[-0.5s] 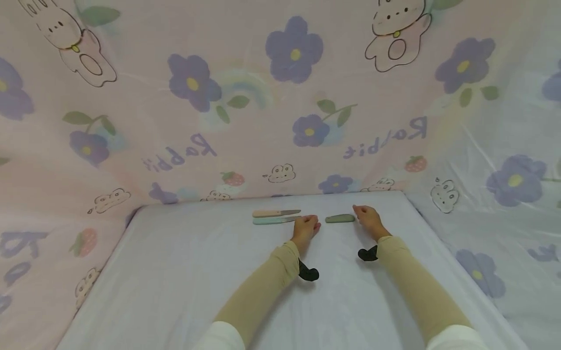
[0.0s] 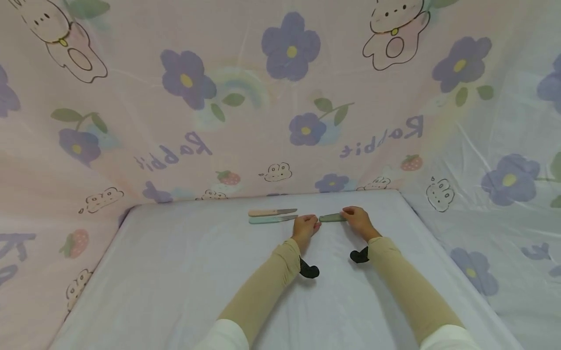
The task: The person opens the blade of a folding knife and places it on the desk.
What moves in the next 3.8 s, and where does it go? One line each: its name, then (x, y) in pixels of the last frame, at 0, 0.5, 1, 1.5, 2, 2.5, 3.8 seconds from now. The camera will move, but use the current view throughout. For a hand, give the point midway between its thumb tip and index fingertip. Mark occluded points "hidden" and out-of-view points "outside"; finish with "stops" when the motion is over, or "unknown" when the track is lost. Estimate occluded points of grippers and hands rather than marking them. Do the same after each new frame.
green folding knife: (333, 218) (331, 219) (331, 224) (325, 220) (319, 220) (305, 221) (285, 251)
left hand: (319, 218) (319, 221) (319, 226) (314, 224) (312, 231) (306, 222) (287, 245)
right hand: (345, 212) (342, 215) (340, 222) (335, 220) (325, 212) (312, 209) (291, 242)

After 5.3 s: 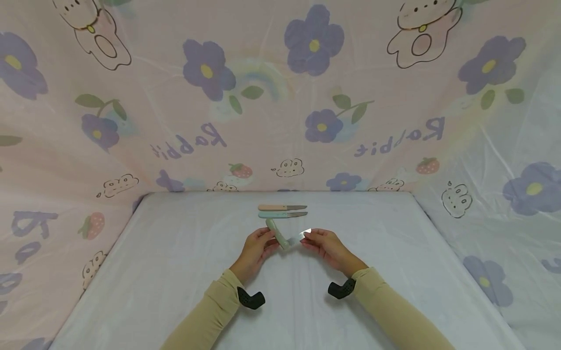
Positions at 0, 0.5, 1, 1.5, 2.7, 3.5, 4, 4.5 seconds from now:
green folding knife: (280, 237) (278, 234) (278, 232) (279, 229) (278, 222) stops
right hand: (309, 237) (310, 235) (310, 233) (311, 233) (310, 222) stops

